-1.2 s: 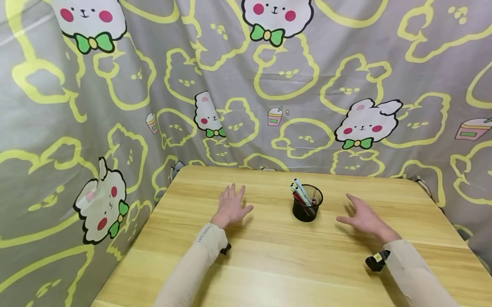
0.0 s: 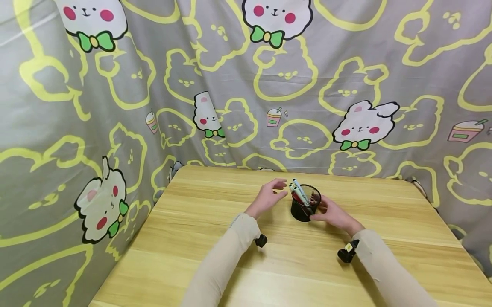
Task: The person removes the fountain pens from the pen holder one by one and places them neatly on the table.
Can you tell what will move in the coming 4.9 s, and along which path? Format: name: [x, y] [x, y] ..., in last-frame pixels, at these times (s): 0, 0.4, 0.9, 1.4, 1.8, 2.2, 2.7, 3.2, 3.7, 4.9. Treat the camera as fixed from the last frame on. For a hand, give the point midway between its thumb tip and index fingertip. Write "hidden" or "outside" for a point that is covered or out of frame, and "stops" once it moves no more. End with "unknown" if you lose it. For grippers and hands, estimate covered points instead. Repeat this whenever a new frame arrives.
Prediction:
pale mint green fountain pen: hidden hidden [300, 195] [301, 195] [300, 194] [298, 191] [292, 186] [287, 179] [274, 178] [259, 202]
left hand: [288, 186] [292, 186] [294, 188] [294, 189] [294, 188] [292, 181] [287, 173] [281, 165] [268, 162] [259, 183]

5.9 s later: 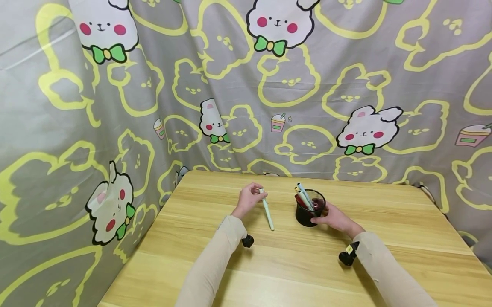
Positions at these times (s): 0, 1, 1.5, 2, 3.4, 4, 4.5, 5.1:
pale mint green fountain pen: [267, 210] [269, 213] [273, 215] [272, 216] [270, 216] [271, 217] [270, 223] [270, 223]
left hand: [266, 192] [271, 197] [276, 201] [277, 202] [277, 205] [277, 206] [276, 197] [297, 196]

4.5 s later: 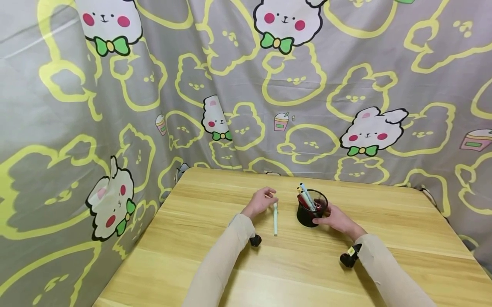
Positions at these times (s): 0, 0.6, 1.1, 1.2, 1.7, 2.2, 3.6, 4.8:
dark red fountain pen: [303, 203] [303, 203] [303, 203] [303, 203] [305, 205] [303, 202] [297, 189] [285, 177]
left hand: [278, 197] [300, 196] [305, 199] [306, 200] [305, 198] [303, 193] [295, 173] [276, 158]

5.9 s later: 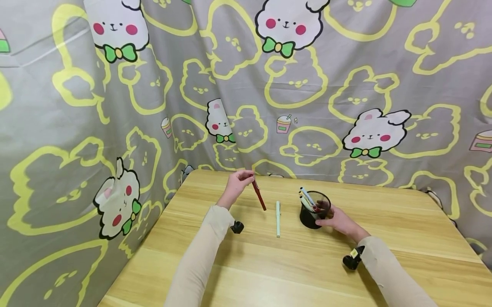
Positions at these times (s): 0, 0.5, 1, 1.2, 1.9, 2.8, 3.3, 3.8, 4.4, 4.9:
dark red fountain pen: [258, 193] [258, 198] [259, 208] [260, 208] [262, 210] [265, 213] stops
left hand: [255, 176] [254, 180] [259, 187] [261, 189] [263, 192] [268, 200] [270, 203] stops

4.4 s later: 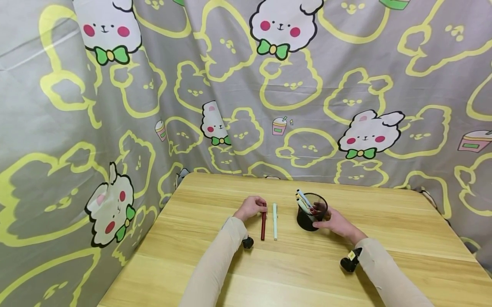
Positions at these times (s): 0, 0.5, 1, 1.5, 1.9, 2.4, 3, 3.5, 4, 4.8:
pale mint green fountain pen: hidden hidden hidden [304, 206] [304, 206] [304, 206] [305, 207] [305, 206] [302, 201] [292, 189]
left hand: [267, 208] [267, 208] [267, 209] [269, 201] [287, 201] [299, 203] [303, 204] [302, 199] [296, 190] [284, 174]

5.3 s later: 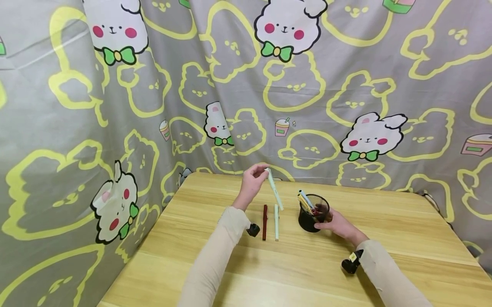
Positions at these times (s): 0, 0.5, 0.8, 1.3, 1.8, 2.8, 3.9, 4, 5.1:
pale mint green fountain pen: [275, 189] [259, 198] [255, 203] [255, 214] [257, 216] [258, 222] [258, 222] [258, 222] [259, 208]
left hand: [269, 170] [258, 177] [257, 183] [257, 193] [259, 197] [261, 204] [261, 207] [261, 207] [294, 199]

